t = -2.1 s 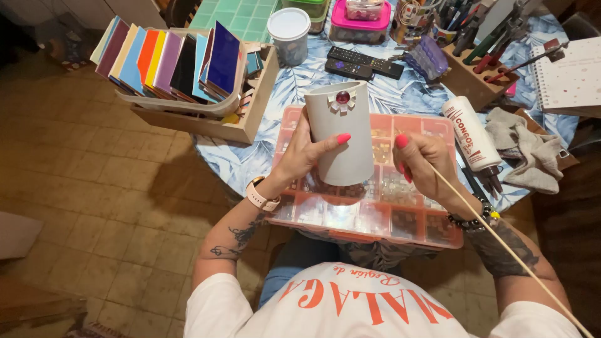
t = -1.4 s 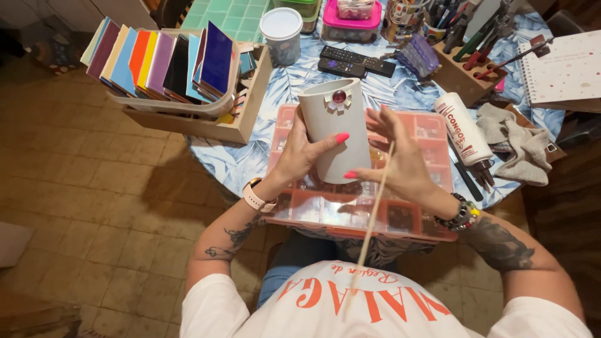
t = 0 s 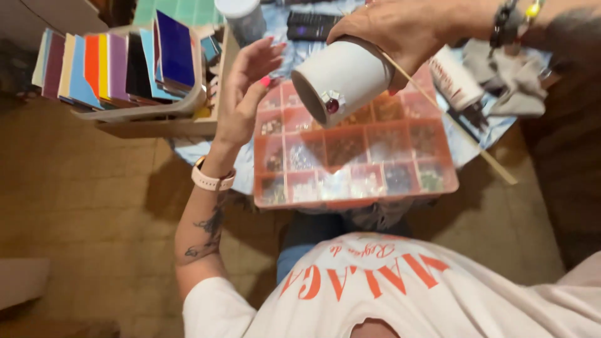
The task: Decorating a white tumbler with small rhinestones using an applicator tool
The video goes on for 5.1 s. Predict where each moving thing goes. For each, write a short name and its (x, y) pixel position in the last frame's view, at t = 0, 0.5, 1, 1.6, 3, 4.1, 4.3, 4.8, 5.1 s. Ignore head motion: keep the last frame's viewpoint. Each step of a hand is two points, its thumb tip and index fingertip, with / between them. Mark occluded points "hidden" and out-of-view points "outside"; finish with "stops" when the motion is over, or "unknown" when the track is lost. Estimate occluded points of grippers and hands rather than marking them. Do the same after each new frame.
white tumbler with red gem decoration: (343, 80) (347, 101) (314, 73) (302, 71) (304, 72) (307, 68) stops
long wooden applicator stick: (446, 115) hidden hidden (448, 163) (369, 29) (416, 59) stops
left hand: (266, 81)/(273, 43) (341, 88)/(344, 66) (310, 80)/(307, 55) (297, 76)/(293, 54) (302, 78)/(295, 53) (303, 73)/(299, 53) stops

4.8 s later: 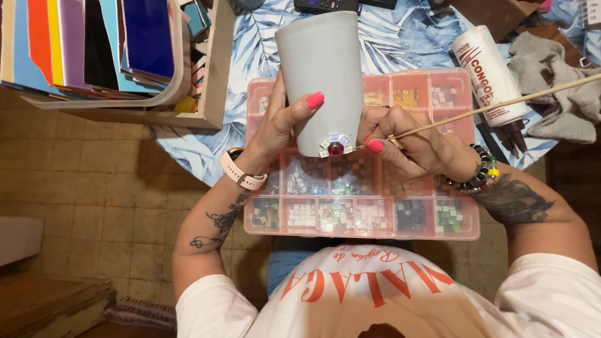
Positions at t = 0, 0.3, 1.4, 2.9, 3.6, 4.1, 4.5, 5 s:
white tumbler with red gem decoration: (322, 83) (322, 82) (322, 88) (316, 89) (312, 91) stops
long wooden applicator stick: (481, 111) (481, 110) (482, 139) (470, 163) (460, 176) (455, 180) (453, 188) (453, 130)
left hand: (317, 100)/(311, 56) (319, 98)/(311, 57) (318, 103)/(310, 57) (311, 105)/(304, 59) (305, 109)/(302, 58) stops
right hand: (376, 143)/(381, 143) (376, 143)/(379, 143) (368, 152)/(368, 149) (354, 165)/(353, 158) (347, 161)/(346, 158) (343, 170)/(346, 166) (334, 171)/(339, 166) (352, 149)/(357, 153)

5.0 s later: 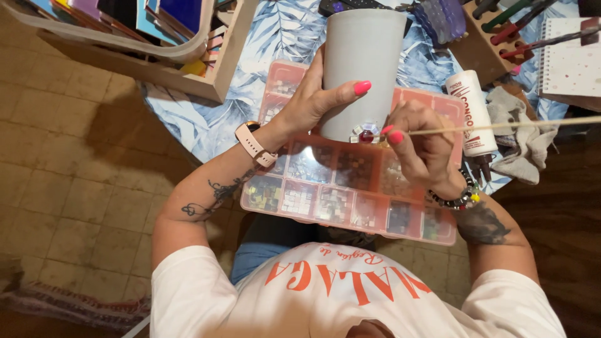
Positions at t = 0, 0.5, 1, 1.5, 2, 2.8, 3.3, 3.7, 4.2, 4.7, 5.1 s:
long wooden applicator stick: (493, 126) (523, 118) (514, 123) (514, 126) (513, 130) (513, 139) (510, 158) (508, 152) (507, 154) (506, 160) (507, 145)

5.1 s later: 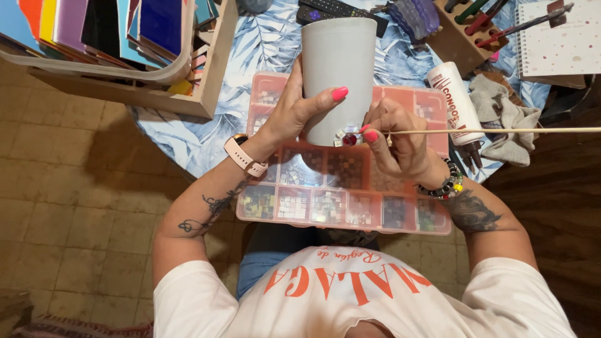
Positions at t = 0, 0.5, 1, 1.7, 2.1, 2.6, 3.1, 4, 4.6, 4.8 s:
white tumbler with red gem decoration: (337, 81) (338, 81) (337, 82) (344, 90) (345, 91) (343, 89) stops
long wooden applicator stick: (481, 131) (481, 135) (480, 156) (492, 141) (511, 143) (508, 140) (510, 134) (517, 138) (513, 145) (508, 145)
right hand: (371, 130)/(372, 132) (368, 133)/(370, 135) (365, 138)/(367, 138) (371, 142)/(371, 142) (368, 143)/(371, 142) (367, 141)/(372, 141) (375, 138)/(379, 138) (394, 142)/(386, 139) (386, 141)/(379, 138) (384, 142)/(378, 138)

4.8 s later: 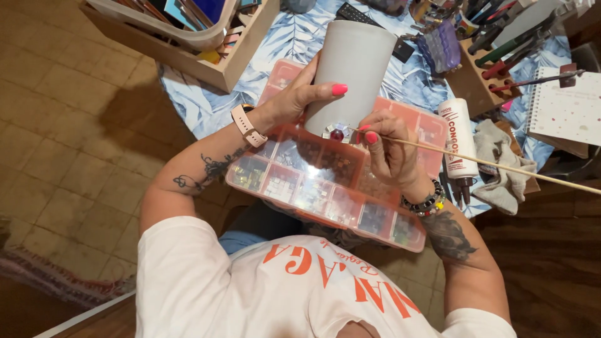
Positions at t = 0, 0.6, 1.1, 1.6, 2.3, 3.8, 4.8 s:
long wooden applicator stick: (479, 161) (477, 166) (476, 167) (478, 166) (477, 176) (474, 185) (471, 217)
right hand: (371, 135)/(368, 131) (369, 136)/(367, 132) (369, 136)/(368, 133) (370, 135)/(370, 133) (364, 141)/(366, 139) (362, 142)/(365, 139) (359, 147)/(360, 143)

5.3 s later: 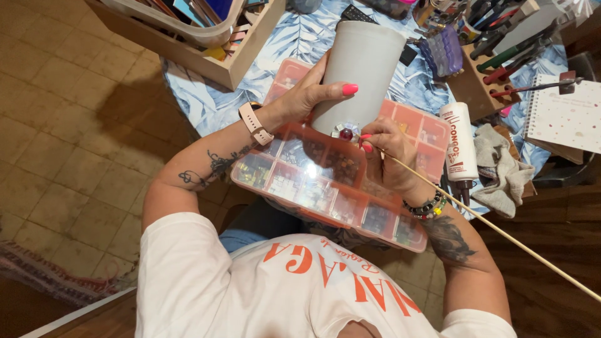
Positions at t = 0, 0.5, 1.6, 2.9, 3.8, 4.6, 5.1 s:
long wooden applicator stick: (479, 216) (487, 172) (491, 185) (494, 140) (476, 199) (466, 186) (472, 134)
right hand: (369, 146)/(369, 142) (380, 145)/(381, 143) (379, 140)/(381, 138) (378, 129)/(378, 131) (358, 135)/(363, 135) (350, 130)/(356, 134) (361, 127)/(364, 130)

